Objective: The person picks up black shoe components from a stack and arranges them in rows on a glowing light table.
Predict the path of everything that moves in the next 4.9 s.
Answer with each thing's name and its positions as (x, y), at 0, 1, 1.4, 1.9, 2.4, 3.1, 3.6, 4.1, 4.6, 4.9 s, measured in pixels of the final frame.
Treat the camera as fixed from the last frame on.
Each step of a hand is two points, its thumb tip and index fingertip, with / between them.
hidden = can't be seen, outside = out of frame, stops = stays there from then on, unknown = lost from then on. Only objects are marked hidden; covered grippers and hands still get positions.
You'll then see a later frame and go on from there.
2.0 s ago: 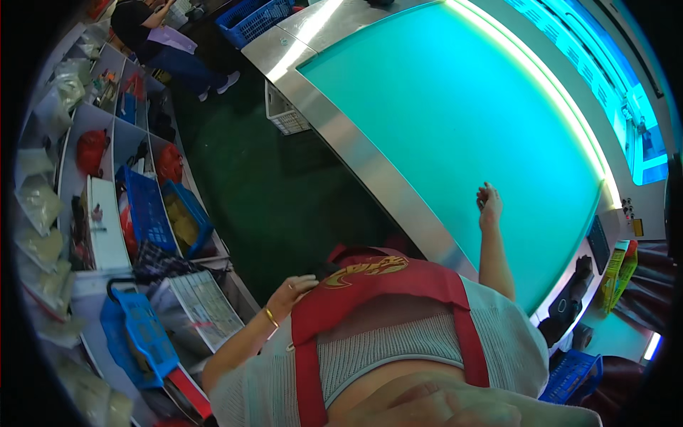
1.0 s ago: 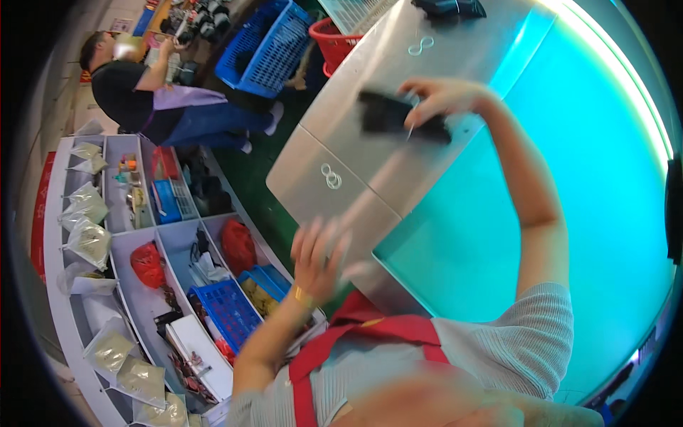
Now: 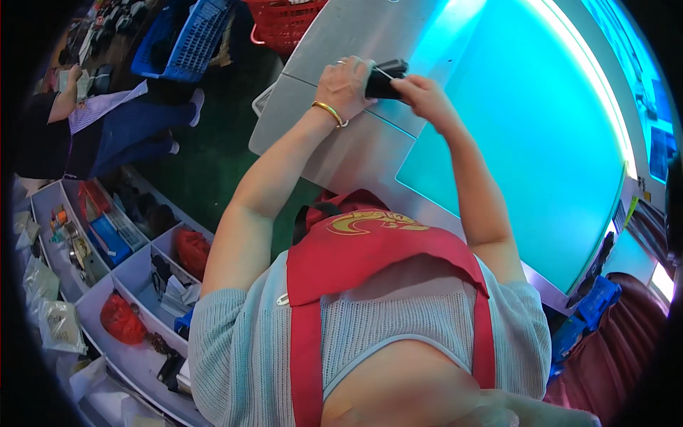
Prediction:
stack of black shoe pieces: (382, 82) (358, 69) (358, 67) (357, 118) (453, 115) (489, 89) (513, 25) (499, 19) (497, 33) (499, 68)
left hand: (372, 98)/(370, 64) (351, 95)/(340, 32) (354, 95)/(340, 30) (354, 80)/(352, 39) (470, 111)/(471, 104) (503, 97)/(510, 82) (518, 22)/outside (507, 19)/(509, 7) (499, 36)/(510, 17) (504, 77)/(514, 44)
right hand: (392, 80)/(399, 98) (382, 59)/(391, 37) (370, 82)/(368, 39) (384, 104)/(374, 88) (479, 133)/(494, 105) (515, 85)/(516, 85) (526, 6)/(524, 10) (515, 13)/(515, 14) (513, 31)/(515, 24) (513, 57)/(522, 46)

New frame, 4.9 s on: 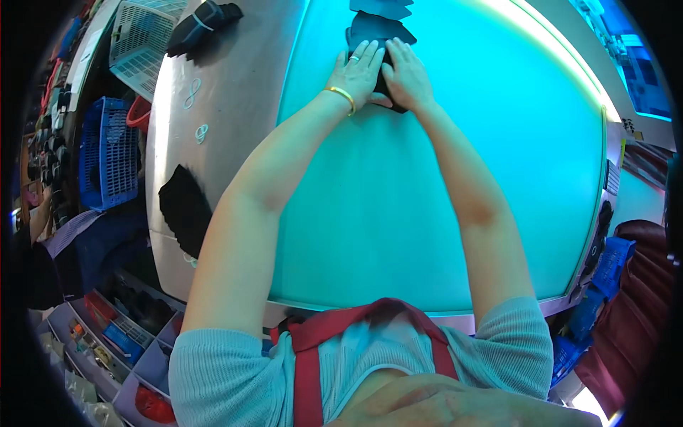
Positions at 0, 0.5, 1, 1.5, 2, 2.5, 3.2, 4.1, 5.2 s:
stack of black shoe pieces: (382, 80) (388, 83) (386, 156) (376, 226) (375, 227) (374, 231) (376, 235) (404, 261) (445, 17)
black pointed shoe piece: hidden hidden hidden hidden hidden hidden hidden (376, 220) (358, 207)
black pointed shoe piece: hidden hidden (365, 74) (368, 148) stops
left hand: (381, 97)/(378, 42) (395, 71)/(374, 18) (375, 171)/(378, 128) (359, 245)/(372, 213) (357, 247)/(371, 217) (358, 252)/(371, 217) (359, 256)/(370, 219) (370, 216)/(374, 196) (367, 140)/(367, 128)
right hand: (384, 63)/(392, 39) (389, 24)/(411, 12) (366, 111)/(360, 81) (396, 25)/(408, 13) (374, 104)/(383, 91) (390, 27)/(400, 22) (410, 50)/(393, 42) (418, 258)/(417, 246) (455, 16)/(456, 6)

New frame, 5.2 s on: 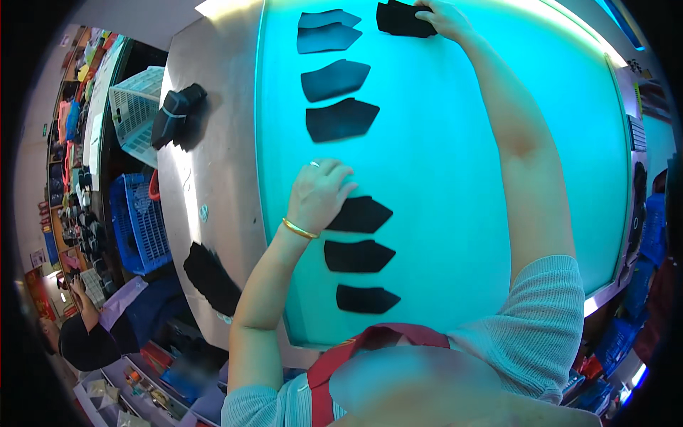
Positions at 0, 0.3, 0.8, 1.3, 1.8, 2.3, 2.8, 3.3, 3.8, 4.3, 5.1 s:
stack of black shoe pieces: (406, 19) (402, 24) (439, 155) (354, 108) hidden hidden hidden hidden hidden hidden hidden
black pointed shoe piece: (339, 120) (348, 118) (349, 143) (353, 163) (340, 168) stops
left hand: (353, 185)/(348, 173) (352, 129)/(344, 107) (355, 150)/(346, 130) (357, 168)/(349, 146) (336, 104)/(333, 92) (335, 97)/(333, 87) (308, 110)/(305, 99) (338, 233)/(337, 221) (388, 317)/(393, 301) (377, 311)/(376, 295) (376, 316)/(371, 298)
right hand: (414, 14)/(412, 2) (391, 20)/(398, 4) (438, 160)/(441, 126) (340, 98)/(341, 86) (330, 54)/(329, 39) (334, 24)/(331, 16) (356, 60)/(344, 37) (381, 233)/(366, 208) (370, 186)/(368, 148) (407, 171)/(407, 140) (399, 68)/(408, 42)

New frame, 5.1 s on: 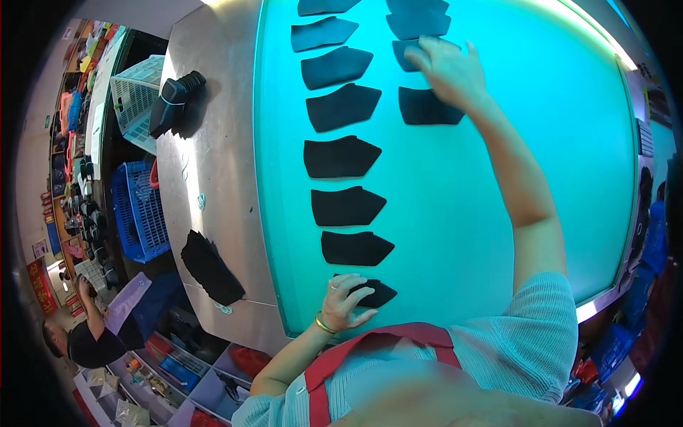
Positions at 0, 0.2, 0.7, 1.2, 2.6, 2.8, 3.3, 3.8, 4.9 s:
stack of black shoe pieces: (211, 268) (211, 268) (211, 268) (211, 268) (232, 272) (415, 293) (517, 169) (492, 26) (508, 115)
black pointed shoe piece: (368, 292) (372, 294) (371, 291) (372, 292) (382, 299) stops
left hand: (375, 308)/(371, 290) (379, 311)/(374, 292) (380, 307)/(375, 288) (381, 300)/(376, 284) (243, 281)/(223, 272) (411, 296)/(414, 282) (517, 183)/(509, 155) (491, 15)/outside (510, 143)/(501, 81)
right hand: (409, 56)/(420, 30) (413, 2)/outside (424, 72)/(427, 52) (419, 159)/(430, 126) (391, 329)/(387, 308) (436, 303)/(443, 266) (525, 149)/(517, 147) outside (512, 103)/(510, 83)

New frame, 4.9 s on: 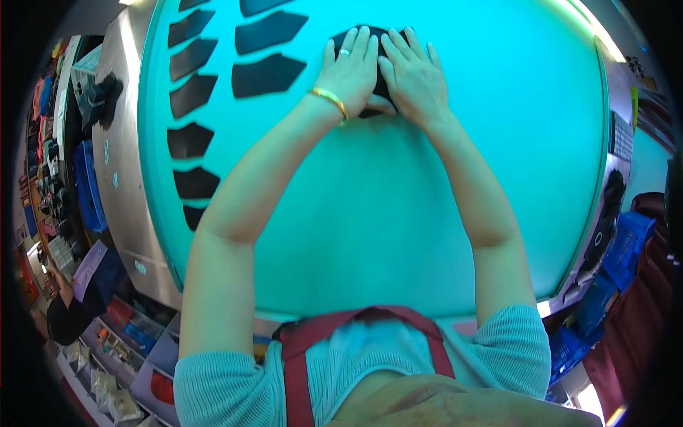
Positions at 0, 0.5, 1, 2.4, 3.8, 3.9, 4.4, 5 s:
stack of black shoe pieces: (376, 75) (379, 269) (280, 145) hidden hidden hidden hidden hidden
left hand: (386, 109)/(372, 37) (374, 278)/(376, 256) (276, 149)/(266, 116) (337, 305)/(342, 300) (287, 313)/(289, 305) (286, 310)/(287, 302) (285, 307)/(286, 299) (283, 299)/(283, 292)
right hand: (381, 60)/(385, 38) (382, 280)/(384, 257) (280, 132)/(286, 118) (394, 85)/(400, 52) (375, 51)/(370, 30) (388, 94)/(381, 73) (383, 184)/(382, 170) (390, 221)/(388, 209)

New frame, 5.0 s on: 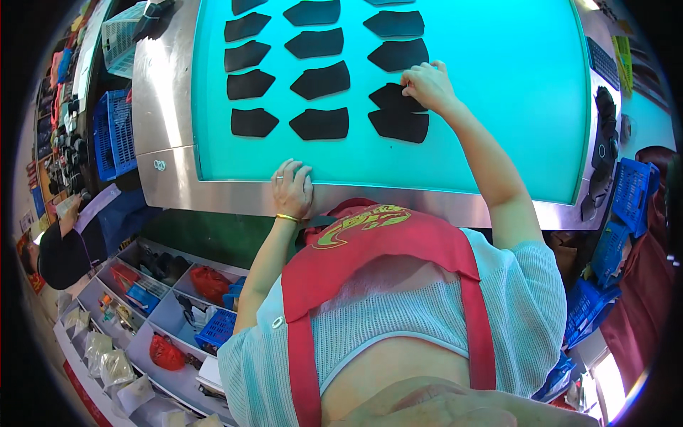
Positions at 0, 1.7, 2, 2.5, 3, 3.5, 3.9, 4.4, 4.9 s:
banded bundle of black shoe pieces: (154, 19) (154, 19) (154, 19) (171, 72) (197, 189) (210, 213) (203, 144) (201, 157) (200, 159)
black pointed shoe piece: (397, 98) (372, 86) (372, 86) (372, 86) (372, 86) hidden hidden hidden hidden
left hand: (307, 178)/(307, 167) (189, 107)/(188, 101) (157, 20)/(138, 13) (123, 91)/(148, 64) (164, 195)/(190, 181) (188, 236)/(199, 210) (194, 177)/(164, 155) (173, 178)/(169, 159) (180, 177)/(173, 160)
right hand: (408, 93)/(406, 83) outside outside (137, 67)/(128, 57) (168, 189)/(169, 184) (140, 113)/(141, 109) (183, 165)/(165, 142) (193, 166)/(165, 154) (186, 165)/(164, 167)

